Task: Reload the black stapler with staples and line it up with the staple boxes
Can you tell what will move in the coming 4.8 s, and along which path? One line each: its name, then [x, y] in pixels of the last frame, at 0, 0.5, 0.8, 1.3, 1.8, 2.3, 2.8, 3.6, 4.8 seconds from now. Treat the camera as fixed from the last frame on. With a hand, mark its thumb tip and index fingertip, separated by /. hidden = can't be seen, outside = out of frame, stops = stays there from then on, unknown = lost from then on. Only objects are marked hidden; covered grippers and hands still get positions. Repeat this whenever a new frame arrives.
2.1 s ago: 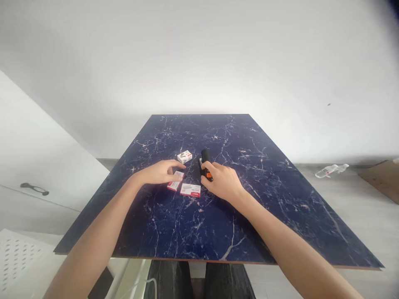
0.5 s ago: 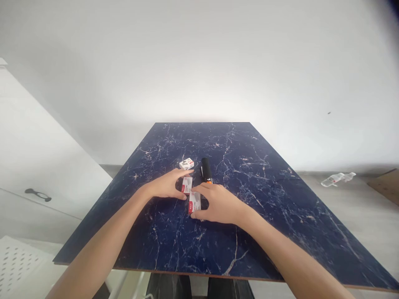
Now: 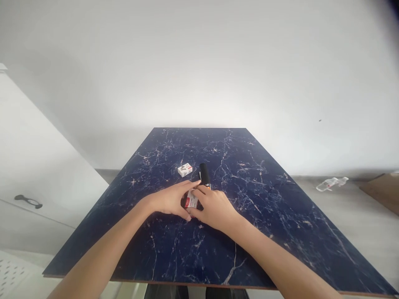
black stapler with orange end: [204, 174] [204, 174] [204, 175] [202, 178] [203, 178] [203, 177] [203, 178] [202, 178] [282, 168]
white box with stapler picture: [185, 169] [185, 169] [185, 169] [185, 169] [187, 169] [193, 173] [194, 173] [194, 175] [267, 167]
small red and white staple box: [191, 199] [194, 193] [195, 187] [194, 188] [194, 188] [194, 188] [194, 187] [194, 190] [274, 177]
small red and white staple box: [190, 208] [193, 201] [195, 194] [194, 196] [194, 197] [194, 197] [195, 196] [195, 199] [273, 183]
left hand: [193, 221]/[201, 180] [195, 205]/[198, 178] [199, 197]/[199, 177] [196, 201]/[199, 178] [185, 173]/[188, 167] [191, 182]/[195, 174] [196, 201]/[196, 171] [197, 203]/[196, 172] [276, 191]/[262, 162]
right hand: [193, 207]/[193, 195] [201, 195]/[199, 195] [207, 183]/[206, 171] [203, 188]/[206, 177] [203, 188]/[205, 177] [203, 188]/[205, 176] [203, 188]/[205, 176] [203, 189]/[204, 177] [284, 173]/[287, 161]

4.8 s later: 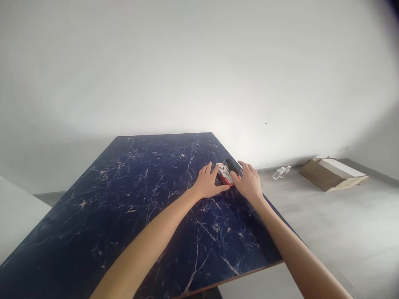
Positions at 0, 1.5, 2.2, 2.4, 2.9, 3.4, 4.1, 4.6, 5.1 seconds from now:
left hand: [230, 188]/[219, 164] [160, 200]/[164, 200] [160, 201]/[165, 199] [160, 201]/[166, 199] [160, 201]/[166, 199] [160, 201]/[166, 198] [160, 202]/[166, 199] [160, 202]/[166, 199] [157, 196]/[162, 184]
right hand: [235, 171]/[238, 161] [163, 204]/[157, 194] [163, 205]/[157, 194] [162, 205]/[156, 194] [162, 205]/[156, 195] [162, 205]/[156, 194] [162, 205]/[156, 194] [162, 205]/[156, 195] [223, 161]/[234, 155]

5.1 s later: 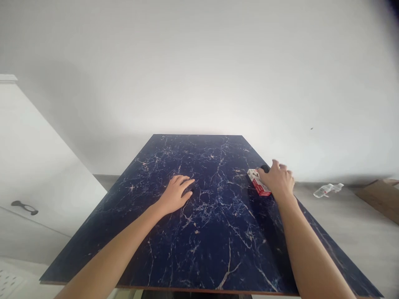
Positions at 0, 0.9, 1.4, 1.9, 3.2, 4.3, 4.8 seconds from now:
black stapler with orange end: [266, 170] [197, 171] [157, 175] [163, 175] [170, 166] [166, 169] [165, 171]
white box with stapler picture: [254, 174] [189, 176] [153, 170] hidden [167, 163] [150, 172] [151, 171]
small red and white staple box: [262, 186] [192, 189] [150, 186] hidden [136, 187] stops
small red and white staple box: [262, 193] [193, 196] [150, 193] hidden hidden [142, 190] [142, 190]
left hand: [191, 191]/[195, 180] [182, 183]/[185, 172] [149, 166]/[157, 166] [162, 171]/[159, 161] [165, 172]/[175, 169] [167, 177]/[166, 163] [162, 174]/[161, 160]
right hand: [259, 166]/[271, 161] [194, 171]/[200, 167] [159, 161]/[163, 166] [165, 159]/[161, 164] [174, 158]/[174, 158] [176, 166]/[170, 163] [172, 170]/[164, 165]

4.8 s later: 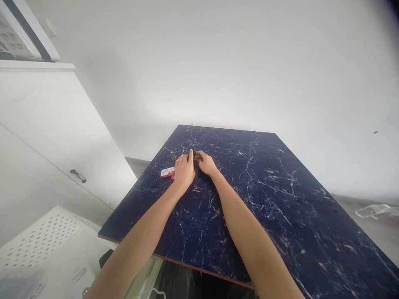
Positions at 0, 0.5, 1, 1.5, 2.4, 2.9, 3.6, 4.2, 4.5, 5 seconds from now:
black stapler with orange end: [196, 160] [189, 162] [186, 161] [184, 159] [184, 158] [182, 161] stops
white box with stapler picture: [182, 159] [182, 158] [178, 160] [176, 158] [173, 155] [170, 155] [192, 167] [189, 163] stops
small red and white staple box: [168, 172] [170, 169] hidden hidden hidden hidden [174, 157] stops
left hand: [192, 163]/[191, 149] [175, 173]/[175, 167] [173, 158]/[173, 157] [183, 166]/[182, 156] [181, 158]/[177, 157] [177, 158]/[171, 156] [190, 170]/[193, 166] [169, 165]/[169, 157] [167, 161]/[171, 155] [170, 157]/[170, 150]
right hand: [200, 160]/[193, 155] [197, 162]/[194, 164] [190, 165]/[193, 163] [187, 167]/[192, 165] [189, 164]/[189, 164] [191, 164]/[190, 165] [209, 149]/[205, 146] [207, 151]/[201, 153] [206, 174]/[203, 172] [228, 185]/[224, 183]

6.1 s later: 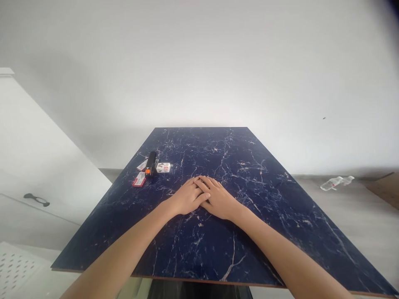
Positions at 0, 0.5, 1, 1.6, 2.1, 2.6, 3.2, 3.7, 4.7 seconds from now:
black stapler with orange end: [151, 164] [151, 164] [151, 164] [151, 162] [164, 165] [174, 170] [188, 177] [192, 176] [192, 176]
white box with stapler picture: [163, 168] [163, 168] [163, 168] [163, 168] [173, 174] [180, 179] [194, 191] [191, 201] [191, 201]
left hand: [209, 195]/[216, 185] [209, 195]/[215, 186] [209, 193]/[211, 189] [157, 162]/[153, 164] [167, 166]/[166, 165] unknown
right hand: [201, 199]/[194, 180] [200, 199]/[193, 180] [208, 190]/[196, 179] [240, 160]/[213, 159] [239, 160]/[215, 162] [237, 161]/[214, 164] [215, 173]/[209, 174] [202, 182]/[202, 180] [205, 187]/[206, 188]

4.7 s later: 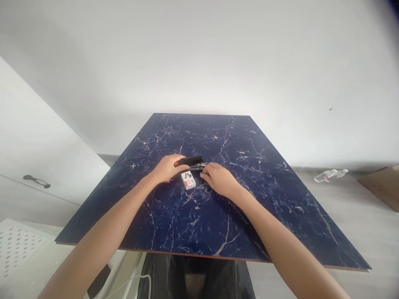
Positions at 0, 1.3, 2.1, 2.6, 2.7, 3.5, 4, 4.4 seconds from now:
black stapler with orange end: [190, 162] [190, 166] [187, 167] [186, 167] [187, 165] [203, 174] stops
white box with stapler picture: [188, 179] [188, 179] [188, 179] [188, 179] [188, 179] [208, 203] [229, 223] [219, 233]
left hand: [189, 165]/[188, 162] [188, 168]/[190, 161] [182, 173]/[180, 169] [182, 174]/[180, 170] [183, 174]/[181, 170] [201, 205]/[204, 174] [215, 245]/[228, 224] [214, 257]/[227, 229]
right hand: [202, 173]/[204, 175] [207, 172]/[210, 171] [205, 182]/[215, 182] [203, 191]/[206, 185] [202, 188]/[205, 184] [205, 169]/[211, 170] stops

